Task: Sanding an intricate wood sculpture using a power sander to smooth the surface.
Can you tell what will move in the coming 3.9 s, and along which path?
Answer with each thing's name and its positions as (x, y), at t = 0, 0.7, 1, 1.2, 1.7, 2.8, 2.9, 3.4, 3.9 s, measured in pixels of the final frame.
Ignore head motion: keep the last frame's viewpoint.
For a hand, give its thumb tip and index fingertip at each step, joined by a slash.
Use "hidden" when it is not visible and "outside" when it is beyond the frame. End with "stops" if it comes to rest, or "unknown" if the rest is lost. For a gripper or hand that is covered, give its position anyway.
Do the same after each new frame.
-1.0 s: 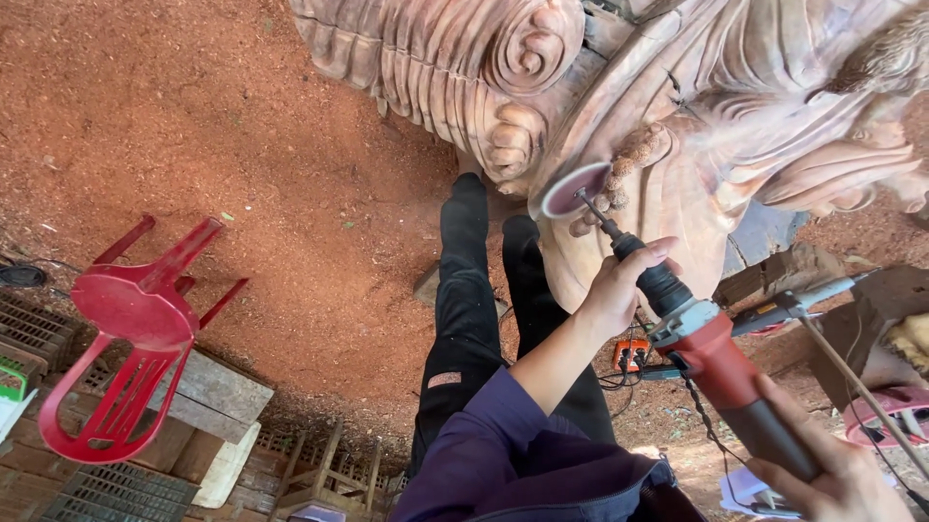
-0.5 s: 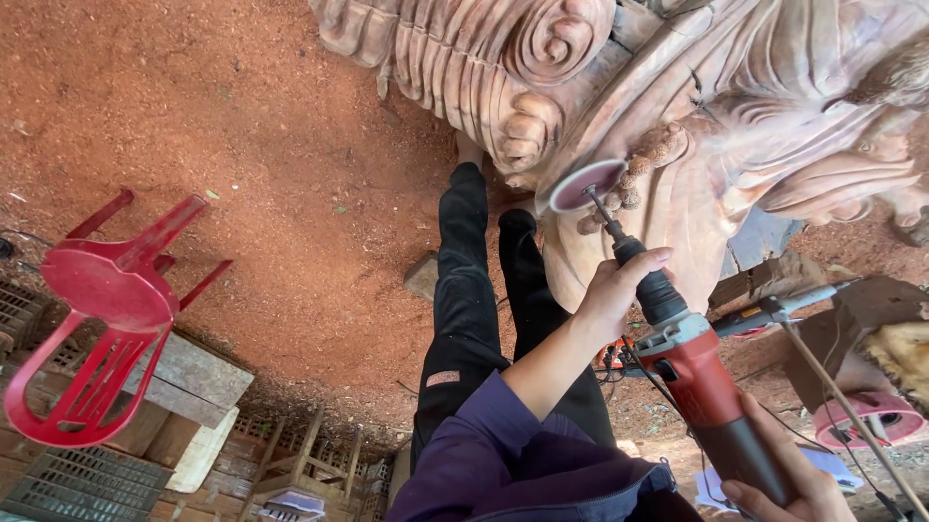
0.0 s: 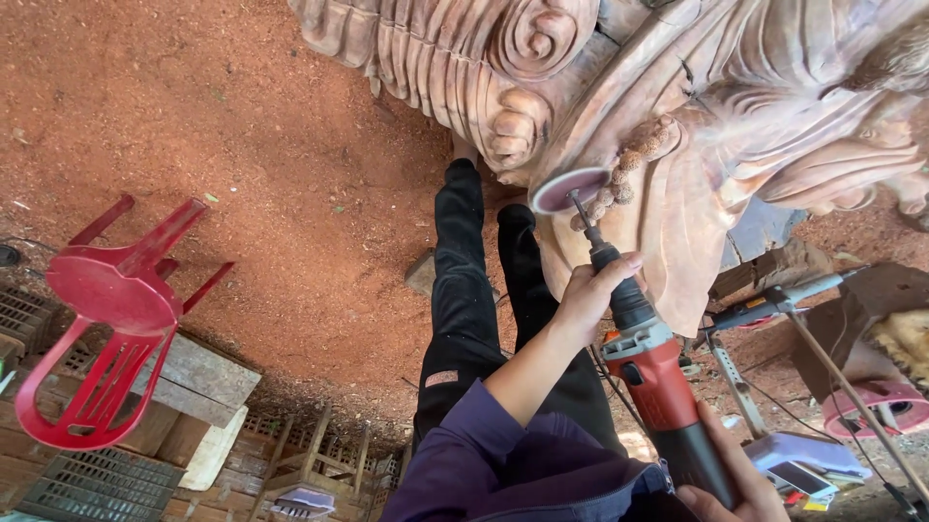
red and black power sander: (644, 355) (674, 339) (669, 341) (652, 349) (661, 336) (713, 305) (712, 308) (668, 342) (633, 372)
left hand: (638, 258)/(641, 276) (658, 241)/(667, 242) (645, 243)/(655, 239) (622, 256)/(636, 249) (625, 247)/(640, 238) (660, 230)/(651, 205) (653, 236)/(647, 210) (618, 267)/(628, 250) (598, 295)/(616, 291)
right hand: (678, 488)/(704, 401) (710, 466)/(726, 380) (709, 469)/(723, 380) (699, 471)/(708, 382) (712, 451)/(717, 363) (790, 406)/(778, 323) (786, 411)/(775, 327) (740, 453)/(731, 366) (677, 483)/(682, 401)

